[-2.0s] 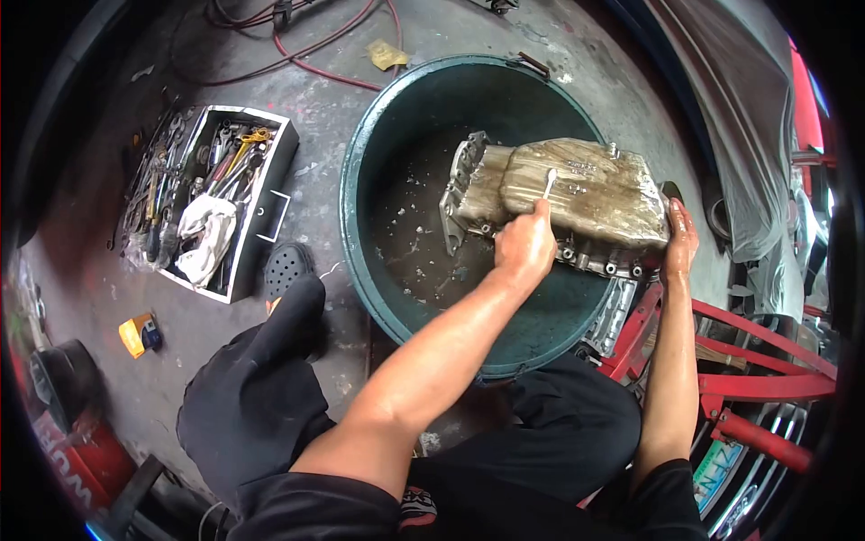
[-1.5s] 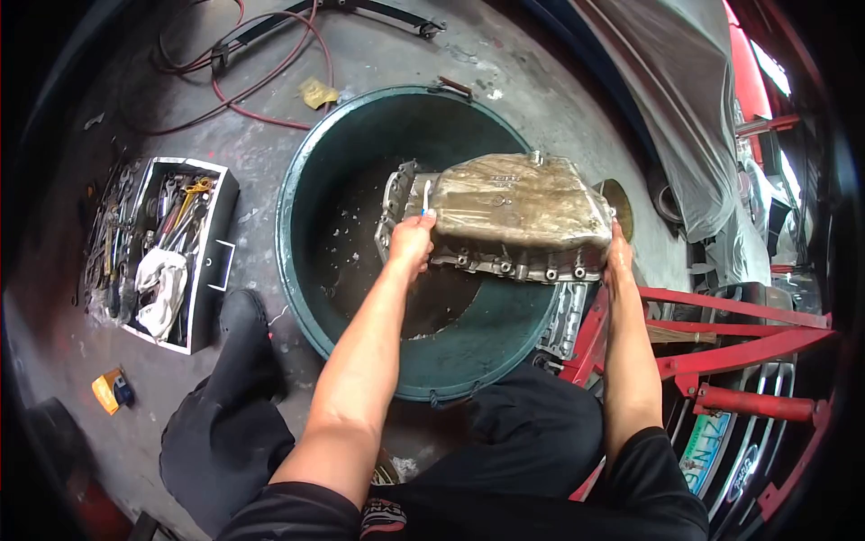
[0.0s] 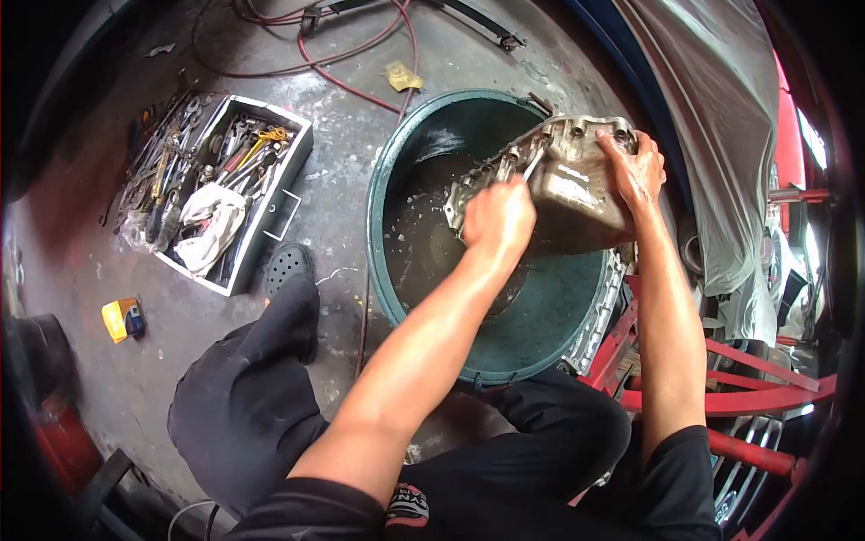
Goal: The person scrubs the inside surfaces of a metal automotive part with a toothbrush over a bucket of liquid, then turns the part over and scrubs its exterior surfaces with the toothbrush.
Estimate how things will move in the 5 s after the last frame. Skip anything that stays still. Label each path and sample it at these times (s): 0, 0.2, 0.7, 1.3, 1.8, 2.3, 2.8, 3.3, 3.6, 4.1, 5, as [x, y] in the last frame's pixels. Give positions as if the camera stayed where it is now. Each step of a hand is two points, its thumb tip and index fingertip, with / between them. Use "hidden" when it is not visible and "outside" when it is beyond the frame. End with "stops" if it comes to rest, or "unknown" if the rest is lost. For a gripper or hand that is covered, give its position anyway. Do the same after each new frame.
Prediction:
metal engine oil pan: [561, 187] [547, 179] [537, 181] [531, 190] [534, 192] [533, 190] [540, 192] [539, 190] [537, 190] [541, 198] [531, 204]
white and blue toothbrush: [531, 166] [533, 192] [500, 221] [515, 212] [491, 207] [490, 209] [479, 179] [482, 178] [481, 177] [487, 184] [498, 199]
left hand: [520, 197]/[511, 201] [521, 212]/[516, 217] [507, 246]/[502, 247] [510, 238]/[506, 244] [489, 233]/[485, 239] [488, 236]/[486, 239] [477, 201]/[474, 204] [471, 192]/[466, 194] [465, 203]/[459, 201] [422, 210]/[415, 213] [484, 213]/[480, 225]
right hand: [602, 135]/[637, 134] [595, 132]/[629, 124] [594, 138]/[629, 123] [594, 147]/[628, 131] [593, 149]/[628, 131] [594, 153]/[629, 134] [594, 151]/[630, 132] [594, 153]/[629, 136] [593, 155]/[630, 139] [591, 171]/[632, 154] [592, 177]/[629, 154]

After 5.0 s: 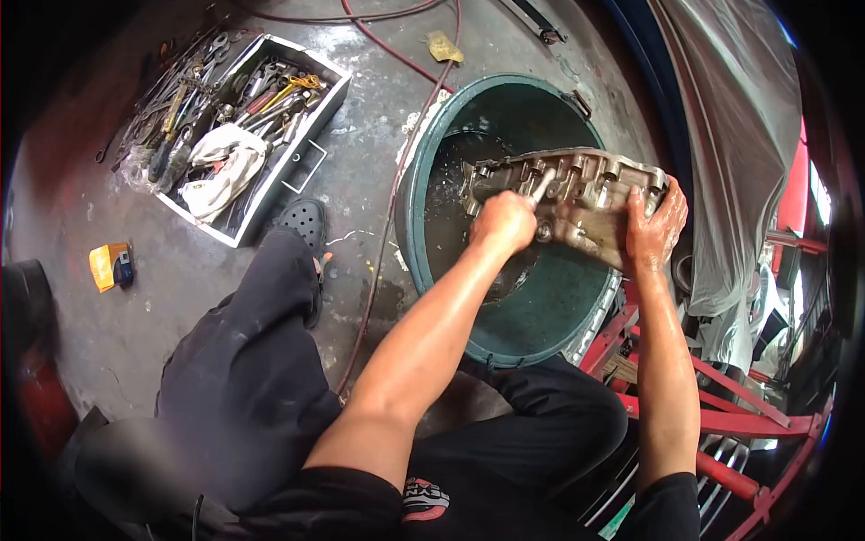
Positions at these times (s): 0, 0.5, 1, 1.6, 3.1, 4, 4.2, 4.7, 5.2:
metal engine oil pan: [573, 200] [578, 202] [590, 208] [597, 212] [636, 263] [642, 279] [635, 267] [634, 265] [624, 252]
white and blue toothbrush: [541, 188] [548, 173] [587, 170] [571, 176] [633, 223] [657, 233] [656, 244] [669, 262] [630, 309]
left hand: [526, 200]/[517, 210] [532, 186]/[520, 195] [554, 182]/[542, 193] [556, 189]/[535, 191] [622, 254]/[588, 254] [658, 240]/[639, 221] [657, 253]/[642, 232] [660, 284]/[636, 275] [625, 323]/[612, 312]
right hand: [635, 188]/[671, 175] [635, 190]/[672, 179] [634, 193]/[670, 178] [635, 201]/[671, 186] [673, 245]/[681, 224] [703, 250]/[673, 233] [699, 235]/[672, 218] [698, 233]/[668, 216] [678, 225]/[661, 215]

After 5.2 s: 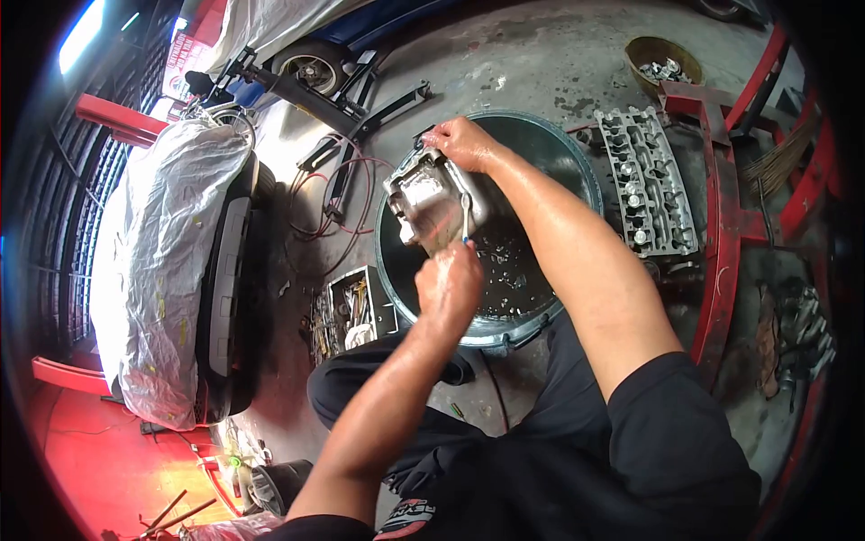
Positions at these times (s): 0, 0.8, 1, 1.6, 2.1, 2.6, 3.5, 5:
metal engine oil pan: [438, 200] [441, 194] [432, 201] [440, 187] [502, 171] [527, 179] [544, 184] [546, 177]
white and blue toothbrush: [466, 222] [446, 193] [455, 214] [444, 238] [457, 221] [472, 214] [489, 207] [480, 183]
left hand: [464, 238]/[450, 246] [452, 211]/[449, 226] [450, 233]/[447, 249] [436, 251]/[440, 254] [464, 230]/[475, 233] [481, 231]/[493, 235] [491, 238]/[500, 239] [489, 192]/[491, 190]
right hand: [422, 138]/[429, 144] [430, 136]/[436, 143] [410, 148]/[422, 148] [418, 142]/[452, 132] [488, 85]/[509, 99] [508, 85]/[549, 85] [528, 92]/[554, 82] [533, 88]/[553, 76]

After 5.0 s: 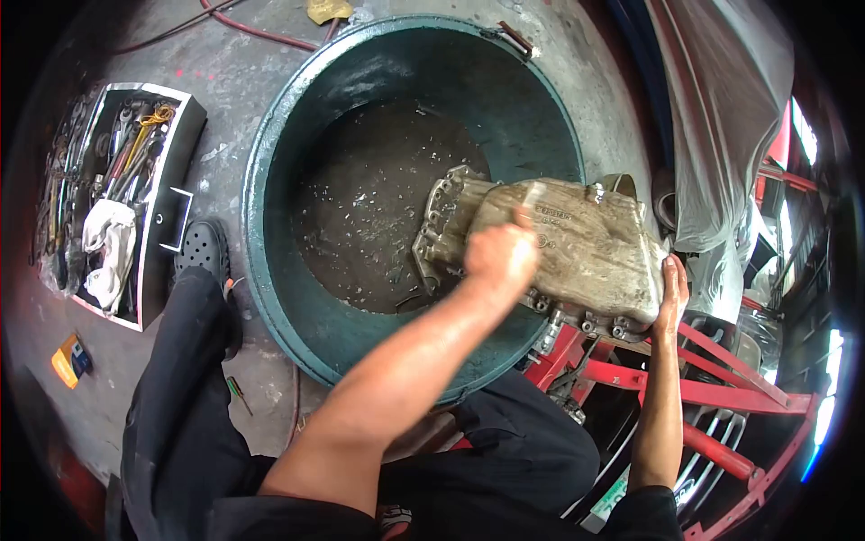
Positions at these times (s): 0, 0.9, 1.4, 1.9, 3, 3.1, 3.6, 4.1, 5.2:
metal engine oil pan: [554, 252] [543, 245] [562, 238] [570, 224] [551, 173] [546, 169] [533, 158] [532, 165] [526, 167]
white and blue toothbrush: [528, 204] [437, 177] [432, 219] [396, 184] [435, 222] [458, 227] [442, 235] [437, 241] [467, 247]
left hand: [539, 241]/[526, 223] [426, 195]/[423, 199] [413, 237]/[419, 218] [406, 197]/[405, 202] [447, 241]/[450, 249] [471, 241]/[472, 248] [456, 254]/[455, 258] [455, 260]/[453, 265] [475, 282]/[469, 284]
right hand: [671, 260]/[670, 253] [673, 255]/[671, 247] [668, 220]/[678, 220] [672, 200]/[681, 199] [666, 116]/[642, 135] [663, 122]/[639, 142] [659, 110]/[636, 133] [663, 136]/[646, 140] [661, 150]/[652, 148]

